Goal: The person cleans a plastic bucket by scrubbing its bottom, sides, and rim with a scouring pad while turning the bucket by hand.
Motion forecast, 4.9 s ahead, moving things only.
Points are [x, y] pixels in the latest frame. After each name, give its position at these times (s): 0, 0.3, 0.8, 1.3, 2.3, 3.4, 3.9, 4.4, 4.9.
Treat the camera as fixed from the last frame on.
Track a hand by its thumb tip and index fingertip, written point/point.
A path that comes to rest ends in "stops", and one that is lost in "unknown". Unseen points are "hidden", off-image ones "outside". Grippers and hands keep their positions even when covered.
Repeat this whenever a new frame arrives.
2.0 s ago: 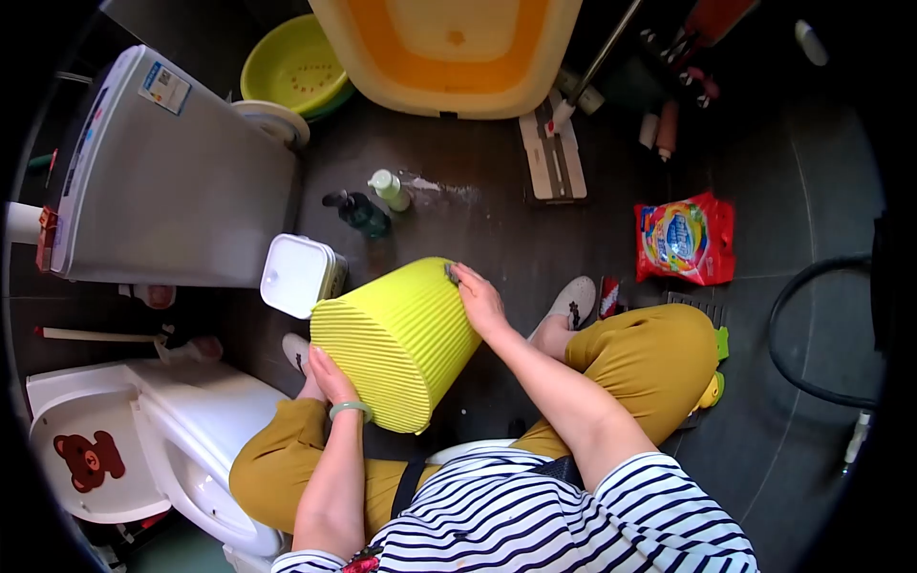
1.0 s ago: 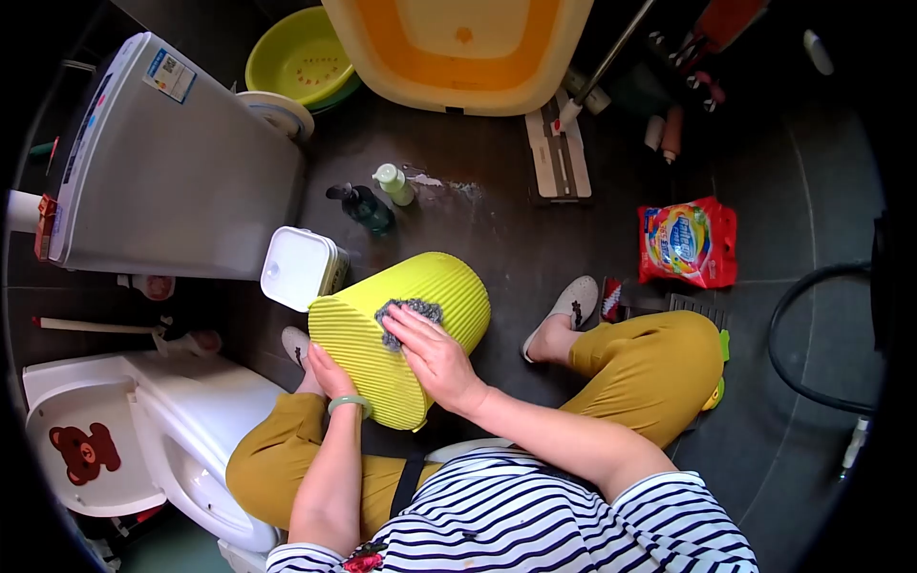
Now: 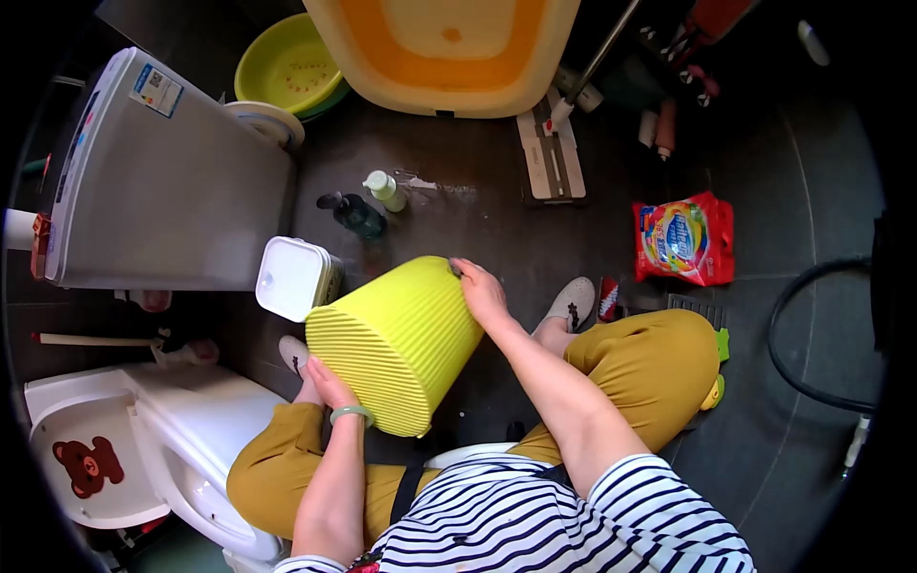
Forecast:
yellow-green ribbed plastic bucket: [408, 332] [410, 336] [412, 340] [423, 340] [437, 354] [472, 297] [468, 300] [473, 293] [462, 299]
round yellow-green ribbed lid: [365, 371] [370, 377] [373, 378] [387, 377] [409, 364] [467, 299] [463, 302] [466, 297] [454, 300]
gray steel scouring pad: [456, 268] [403, 287] [439, 271] [459, 272] [457, 290] [508, 214] [548, 212] [498, 335] [497, 351]
left hand: [298, 337]/[304, 329] [302, 339]/[304, 330] [300, 340]/[306, 332] [308, 328]/[306, 319] [332, 298]/[332, 300] [382, 285]/[371, 270] [382, 284]/[370, 268] [385, 281]/[371, 266] [351, 271]/[372, 259]
right hand: [439, 256]/[429, 243] [396, 279]/[375, 264] [432, 256]/[421, 242] [450, 252]/[438, 241] [451, 279]/[439, 263] [487, 200]/[487, 196] [537, 182]/[532, 183] [489, 338]/[483, 311] [494, 351]/[471, 337]

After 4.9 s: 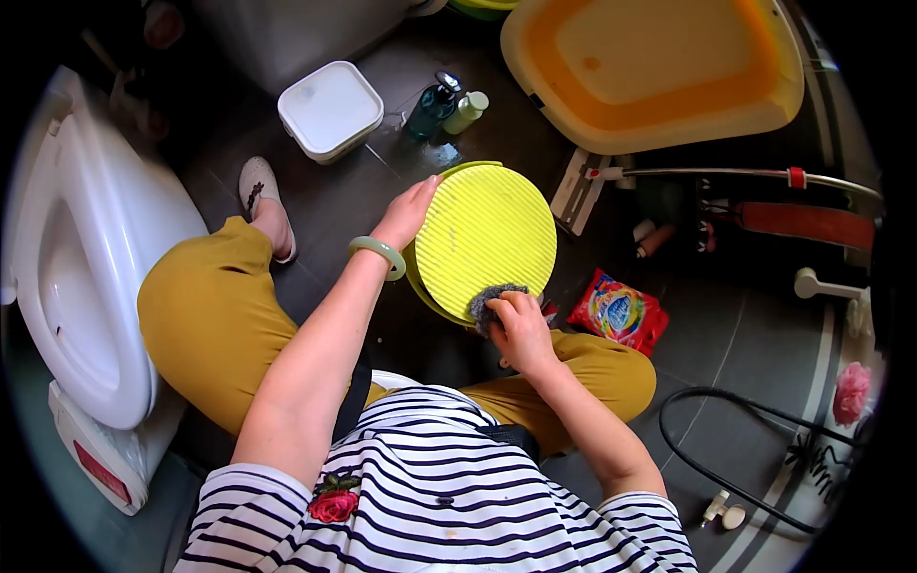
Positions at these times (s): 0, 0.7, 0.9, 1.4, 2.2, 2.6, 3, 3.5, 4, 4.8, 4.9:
yellow-green ribbed plastic bucket: [477, 246] [479, 241] [479, 241] [479, 241] [480, 245] [463, 251] [442, 250] [439, 260] [387, 242] [377, 238] [374, 236]
round yellow-green ribbed lid: [486, 242] [487, 238] [487, 238] [487, 238] [485, 245] [469, 249] [457, 251] [398, 247] [337, 249] [324, 263] [325, 264]
gray steel scouring pad: [493, 305] [417, 272] [403, 248] [502, 293] [597, 214] [603, 245] [616, 254] [554, 235] [428, 236] [400, 249] [445, 224]
left hand: [422, 153]/[431, 158] [413, 132]/[426, 158] [339, 129]/[359, 142] [327, 129]/[345, 128] [424, 151]/[427, 142] [537, 255]/[546, 238] [550, 241]/[542, 229] [474, 222]/[479, 197] [360, 185]/[330, 141] [329, 174]/[301, 145] [331, 173]/[303, 144]
right hand: [485, 304]/[480, 281] [417, 264]/[412, 245] [404, 235]/[402, 218] [500, 280]/[498, 264] [587, 193]/[589, 181] [610, 228]/[609, 218] [632, 239]/[633, 227] [564, 222]/[564, 210] [433, 225]/[436, 206] [413, 234]/[415, 213] [443, 211]/[447, 196]

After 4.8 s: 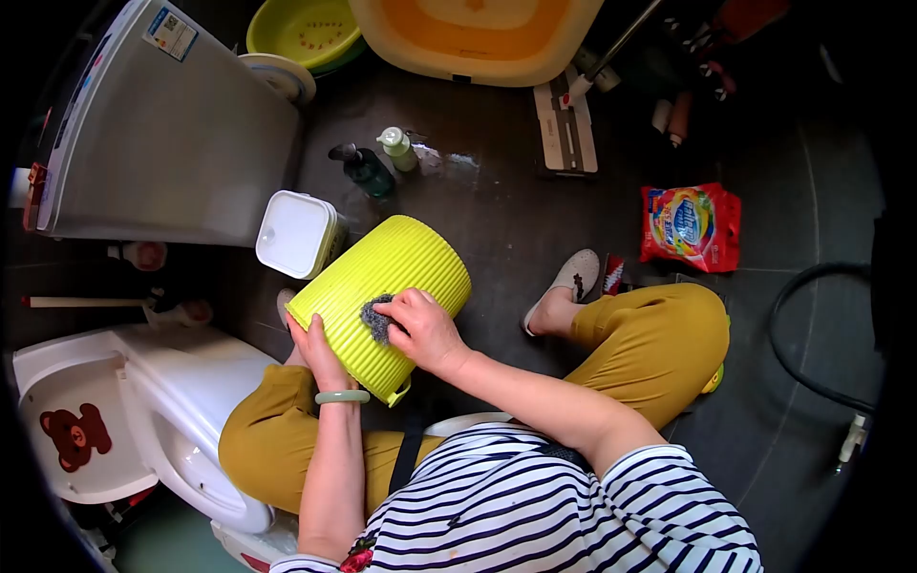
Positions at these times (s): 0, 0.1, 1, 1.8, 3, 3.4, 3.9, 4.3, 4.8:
yellow-green ribbed plastic bucket: [380, 307] [374, 307] [380, 307] [381, 307] [397, 288] [410, 266] [417, 262] stops
round yellow-green ribbed lid: [334, 357] [334, 358] [336, 359] [336, 358] [365, 346] [375, 320] [376, 316] stops
gray steel scouring pad: [380, 318] [424, 264] [446, 256] [441, 261] [437, 234] [462, 222] [474, 197] [460, 199] [466, 191]
left hand: [300, 293]/[278, 281] [299, 293]/[278, 279] [298, 293]/[277, 283] [300, 290]/[281, 277] [328, 297]/[307, 284] [356, 271]/[323, 264] [341, 274]/[319, 267] [345, 274]/[320, 267] [352, 279]/[325, 270]
right hand: [385, 299]/[374, 283] [414, 255]/[409, 240] [435, 242]/[430, 229] [434, 246]/[428, 233] [428, 219]/[424, 201] [454, 210]/[451, 190] [461, 181]/[458, 165] [449, 183]/[437, 171] [456, 177]/[450, 164]

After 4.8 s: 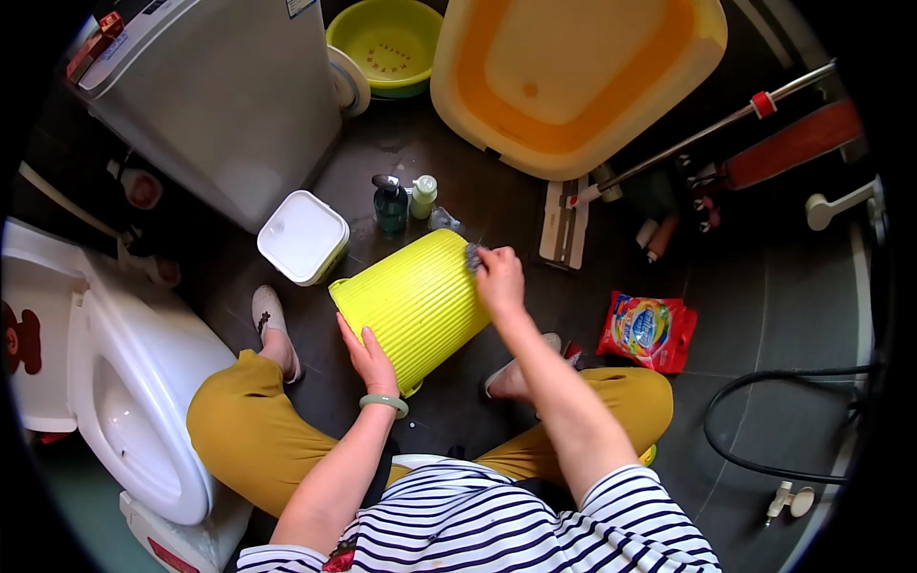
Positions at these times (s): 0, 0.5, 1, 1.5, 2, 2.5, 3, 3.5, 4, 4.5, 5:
yellow-green ribbed plastic bucket: [413, 308] [416, 308] [420, 309] [427, 312] [436, 311] [436, 314] [437, 315] [442, 319] [442, 317] stops
round yellow-green ribbed lid: [362, 342] [366, 341] [370, 339] [372, 344] [373, 341] [374, 344] [376, 345] [384, 347] stops
gray steel scouring pad: [474, 258] [451, 263] [399, 293] [386, 321] [378, 345] [382, 346] [387, 348] [402, 340] [499, 274] [507, 268] [510, 273]
right hand: [470, 243]/[468, 230] [449, 250]/[441, 236] [394, 280]/[385, 270] [386, 307]/[376, 295] [387, 324]/[376, 311] [383, 332]/[371, 317] [393, 334]/[379, 319] [402, 325]/[392, 310] [486, 266]/[483, 251] [492, 263]/[490, 246] [494, 270]/[492, 252]

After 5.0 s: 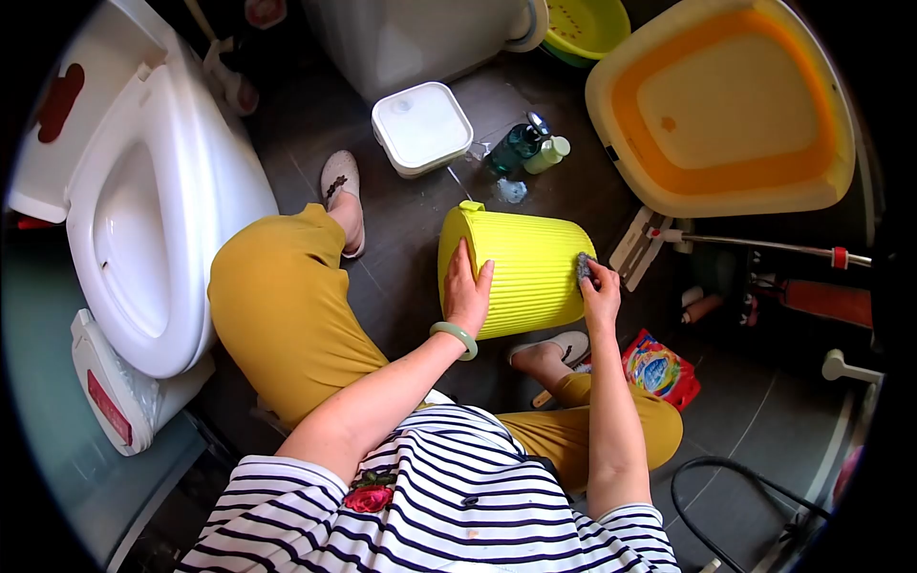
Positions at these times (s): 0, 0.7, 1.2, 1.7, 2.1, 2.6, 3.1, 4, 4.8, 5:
round yellow-green ribbed lid: [454, 271] [454, 272] [456, 274] [459, 280] [456, 281] [449, 280] [445, 281] [450, 283] [439, 282] [437, 281]
left hand: [478, 239]/[449, 217] [470, 238]/[450, 214] [462, 231]/[450, 205] [467, 230]/[463, 217] [459, 229]/[460, 218] [445, 224]/[448, 210] [445, 226]/[442, 203] [449, 238]/[450, 200] [440, 240]/[450, 211] [439, 239]/[452, 212]

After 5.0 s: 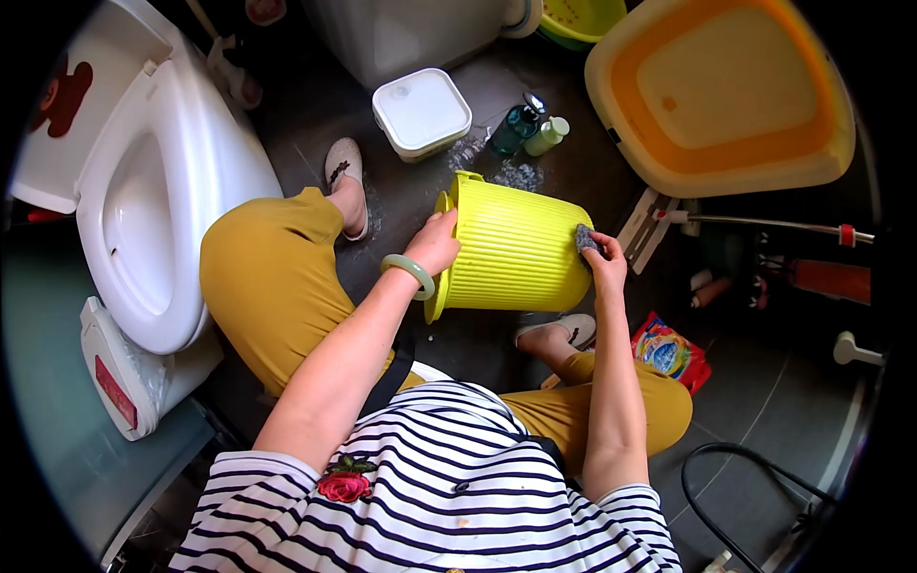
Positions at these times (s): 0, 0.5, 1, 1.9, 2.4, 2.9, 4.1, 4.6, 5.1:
round yellow-green ribbed lid: [437, 258] [435, 256] [433, 256] [432, 255] [433, 258] [433, 258] [465, 221] [471, 216] [464, 231]
gray steel scouring pad: [585, 239] [583, 236] [580, 232] [581, 234] [580, 234] [580, 233] [584, 268] [577, 286] [574, 282]
left hand: [439, 216]/[451, 189] [435, 210]/[446, 190] [431, 205]/[444, 186] [431, 206]/[443, 185] [432, 204]/[443, 185] [433, 202]/[444, 185] [473, 175]/[492, 140] [484, 161]/[503, 129] [482, 187]/[488, 158]
right hand: [573, 226]/[578, 214] [571, 223]/[576, 210] [569, 220]/[574, 207] [568, 220]/[574, 208] [570, 220]/[575, 207] [569, 221]/[575, 209] [575, 253]/[582, 242] [570, 271]/[578, 257] [571, 266]/[579, 254]

